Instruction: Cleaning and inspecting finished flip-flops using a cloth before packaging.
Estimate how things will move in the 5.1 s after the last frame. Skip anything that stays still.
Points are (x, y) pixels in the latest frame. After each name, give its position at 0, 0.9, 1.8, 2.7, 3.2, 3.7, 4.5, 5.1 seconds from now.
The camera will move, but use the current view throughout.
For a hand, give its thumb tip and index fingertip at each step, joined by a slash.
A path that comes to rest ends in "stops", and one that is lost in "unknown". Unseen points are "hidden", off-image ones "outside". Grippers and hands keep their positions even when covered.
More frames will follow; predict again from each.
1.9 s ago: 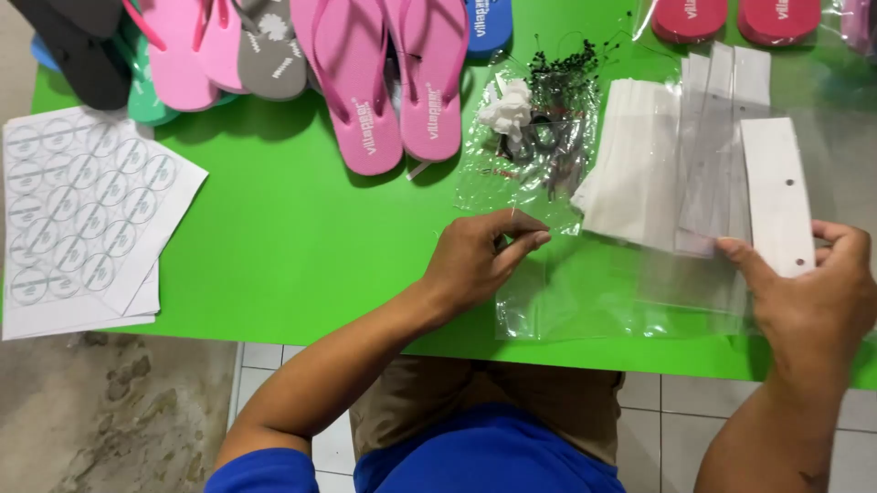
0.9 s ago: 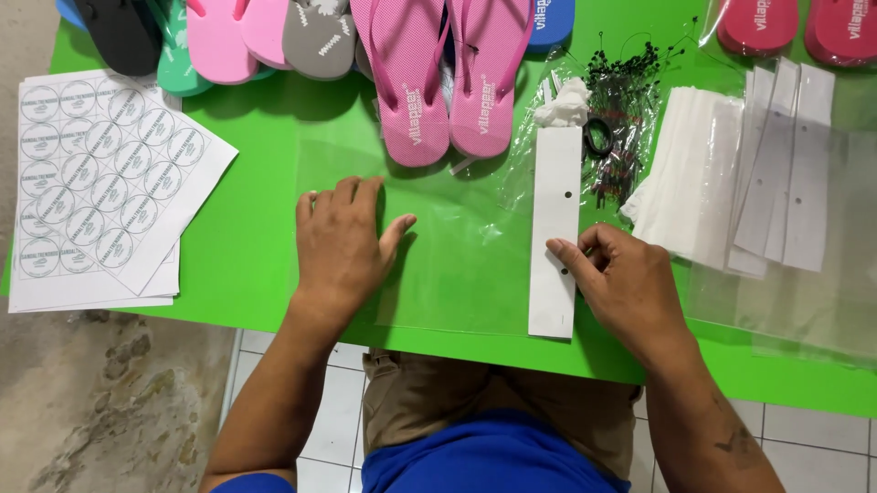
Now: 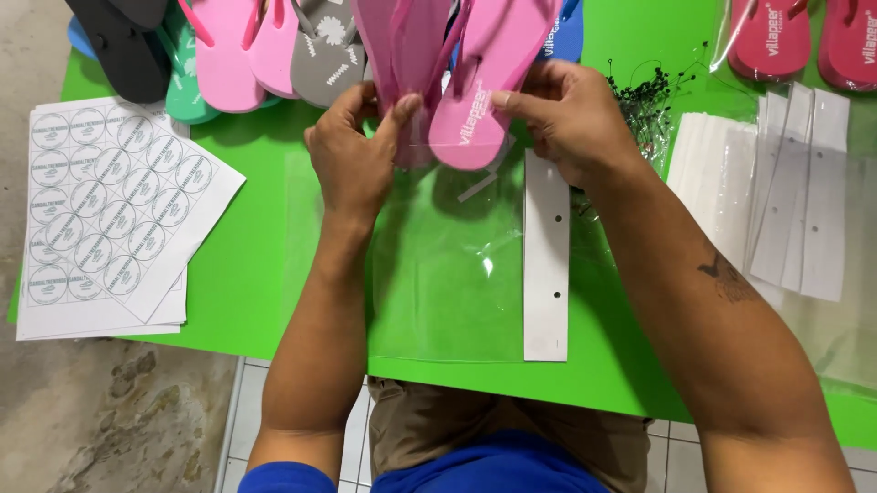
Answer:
pair of pink flip-flops: (452, 58) (648, 103) (671, 113) (677, 151) (665, 159) (664, 156) (667, 150) (672, 149)
left hand: (418, 96)/(402, 90) (626, 207)/(604, 168) (629, 228)/(609, 193) (544, 136)/(554, 152) (562, 137)/(549, 159) (559, 135)/(530, 167) (557, 136)/(556, 148) (558, 137)/(557, 152)
right hand: (494, 101)/(506, 92) (668, 167)/(695, 153) (725, 158)/(735, 144) (830, 125)/(820, 111) (832, 125)/(792, 132) (800, 134)/(799, 112) (760, 158)/(812, 105) (787, 156)/(838, 119)

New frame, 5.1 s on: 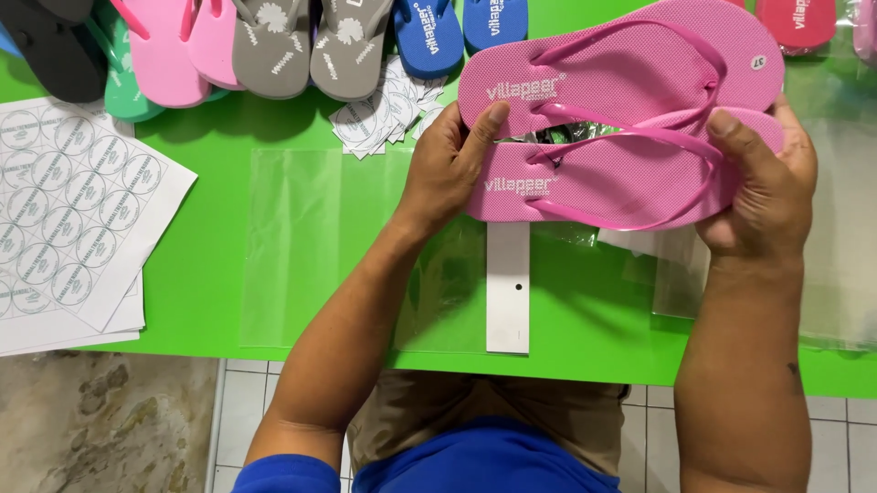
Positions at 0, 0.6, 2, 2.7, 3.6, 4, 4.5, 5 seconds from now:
pair of pink flip-flops: (621, 122) (616, 120) (613, 126) (735, 139) (629, 236) (644, 237) (584, 250) (502, 259)
left hand: (499, 112)/(503, 129) (479, 99)/(486, 129) (466, 101)/(481, 135) (530, 178)/(498, 179) (508, 228)/(481, 203) (477, 217)/(479, 190) (499, 218)/(504, 186) (538, 223)/(536, 202)
right hand: (714, 118)/(766, 82) (701, 117)/(734, 94) (702, 127)/(765, 43) (863, 186)/(860, 135) (711, 236)/(747, 178) (721, 238)/(786, 180) (648, 268)/(733, 201) (580, 273)/(618, 220)

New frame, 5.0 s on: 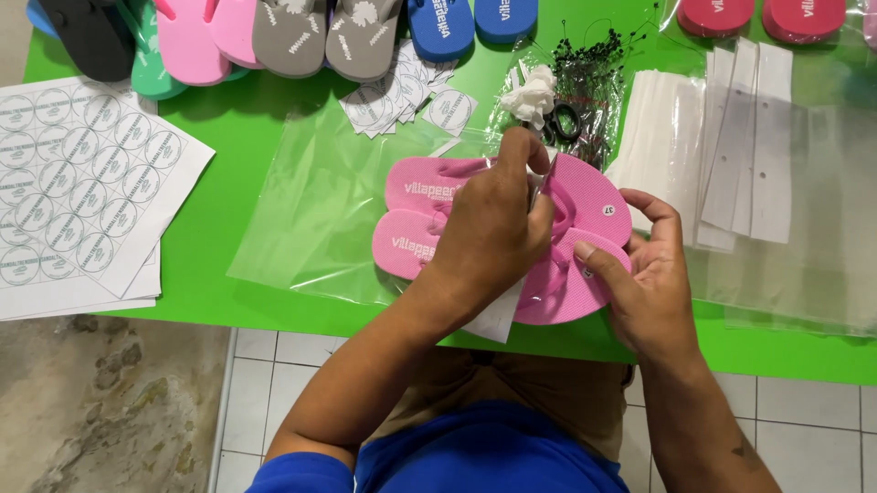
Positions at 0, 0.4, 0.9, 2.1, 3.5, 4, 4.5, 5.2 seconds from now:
clear plastic bag with white header card: (391, 216) (389, 209) (435, 225) (463, 221) (457, 216) (458, 218) (460, 216) (451, 220)
pair of pink flip-flops: (507, 234) (492, 233) (448, 212) (436, 195) (426, 194) (431, 197) (429, 198) (424, 210)
left hand: (542, 196)/(540, 173) (518, 231)/(512, 192) (570, 266)/(594, 238) (403, 151)/(409, 126) (339, 126)/(335, 109) (389, 149)/(378, 99) (396, 156)/(387, 106) (383, 111)/(377, 92)
right hand: (583, 247)/(622, 198) (563, 272)/(570, 222) (531, 254)/(540, 204) (518, 245)/(525, 211) (523, 273)/(528, 235) (542, 271)/(550, 188) (605, 197)/(610, 218) (610, 156)/(635, 189)

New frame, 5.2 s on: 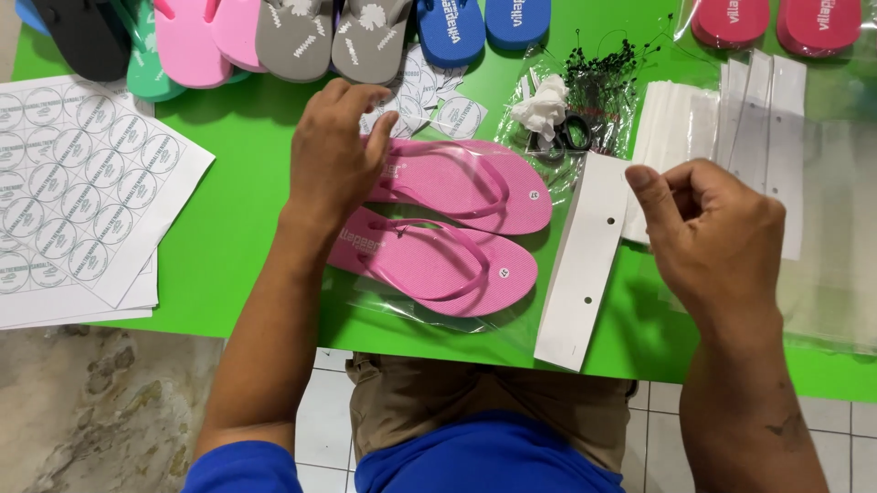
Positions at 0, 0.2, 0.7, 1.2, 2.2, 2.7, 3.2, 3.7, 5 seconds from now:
small paper label with round logo: (459, 116) (459, 116) (469, 116) (534, 111) (572, 152) (572, 158) (564, 165) (634, 151) (534, 245)
left hand: (393, 118)/(386, 98) (446, 111)/(432, 101) (446, 119)/(467, 97) (532, 108)/(523, 80) (543, 147)/(542, 159) (546, 161)/(541, 171) (536, 158)/(532, 169) (544, 149)/(523, 161) (485, 114)/(465, 118)
right hand: (631, 172)/(654, 206) (605, 142)/(624, 164) (599, 150)/(603, 172) (620, 135)/(624, 136) (609, 140)/(599, 148) (603, 146)/(592, 166) (625, 134)/(594, 164) (664, 153)/(659, 166) (579, 253)/(568, 269)

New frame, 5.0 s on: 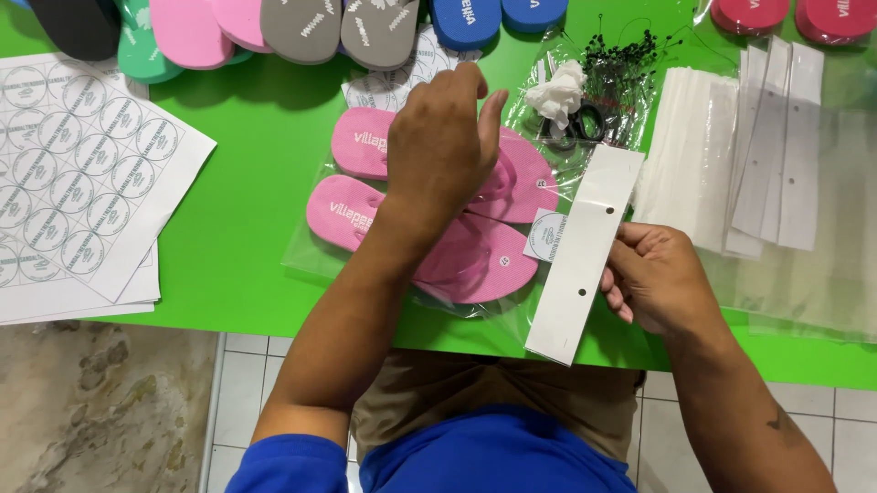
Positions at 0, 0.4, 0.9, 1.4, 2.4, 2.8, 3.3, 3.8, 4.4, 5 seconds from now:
clear plastic bag with white header card: (462, 220) (462, 219) (459, 220) (465, 223) (532, 205) (560, 212) (547, 194) (551, 189) (538, 178) (549, 165)
pair of pink flip-flops: (433, 205) (433, 205) (433, 205) (433, 205) (518, 232) (545, 245) (533, 225) (542, 220) (529, 208) (547, 196)
small paper label with round logo: (548, 236) (524, 228) (516, 225) (516, 225) (553, 157) (569, 170) (552, 147) (557, 142) (541, 131) (551, 117)
left hand: (502, 100)/(480, 104) (501, 117)/(468, 111) (499, 116)/(464, 113) (535, 116)/(506, 95) (475, 63)/(476, 88) (492, 84)/(487, 126) (477, 80)/(488, 102) (475, 80)/(484, 90) (458, 69)/(462, 84) (465, 71)/(467, 88)
right hand: (593, 243)/(581, 259) (553, 231)/(547, 241) (654, 229)/(623, 242) (598, 256)/(603, 246) (662, 109)/(660, 117) (679, 83)/(683, 120) (653, 104)/(641, 106) (660, 96)/(653, 105) (646, 101)/(652, 120) (657, 101)/(664, 122)

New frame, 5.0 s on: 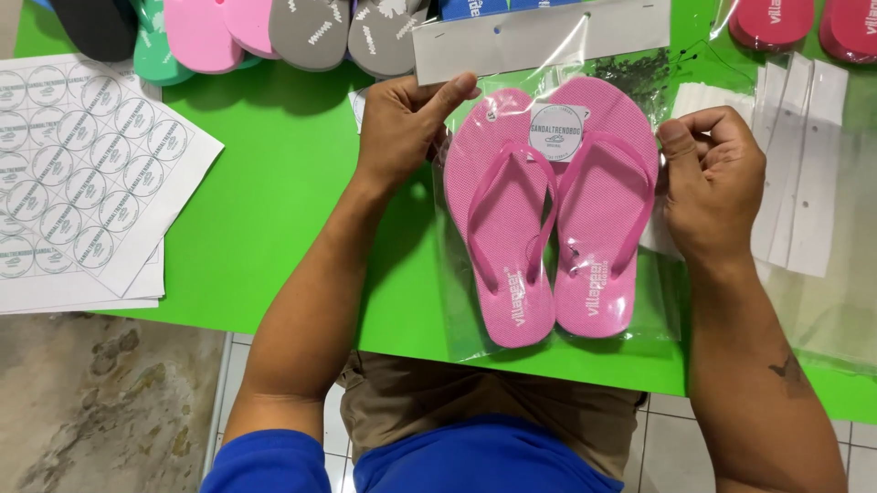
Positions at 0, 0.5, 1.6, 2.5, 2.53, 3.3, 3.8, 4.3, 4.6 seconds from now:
clear plastic bag with white header card: (551, 182) (542, 175) (559, 190) (457, 95) (455, 94) (500, 98) (489, 106) (472, 109) (473, 108)
pair of pink flip-flops: (551, 210) (539, 202) (552, 214) (482, 103) (480, 102) (532, 108) (518, 118) (504, 119) (505, 118)
small paper label with round logo: (556, 131) (541, 128) (573, 145) (415, 8) (414, 8) (480, 22) (462, 41) (446, 60) (445, 58)
left hand: (471, 84)/(472, 99) (458, 76)/(475, 86) (513, 140)/(517, 139) (345, 45)/(349, 43) (348, 46)/(353, 43) (407, 67)/(424, 66) (391, 73)/(404, 72) (336, 27)/(359, 30) (340, 26)/(347, 35)
right hand: (666, 118)/(673, 140) (670, 115)/(662, 137) (660, 123)/(655, 136) (727, 156)/(594, 150) (687, 168)/(585, 164) (610, 158)/(593, 141) (565, 210)/(572, 191) (561, 213)/(566, 196) (561, 213)/(563, 195)

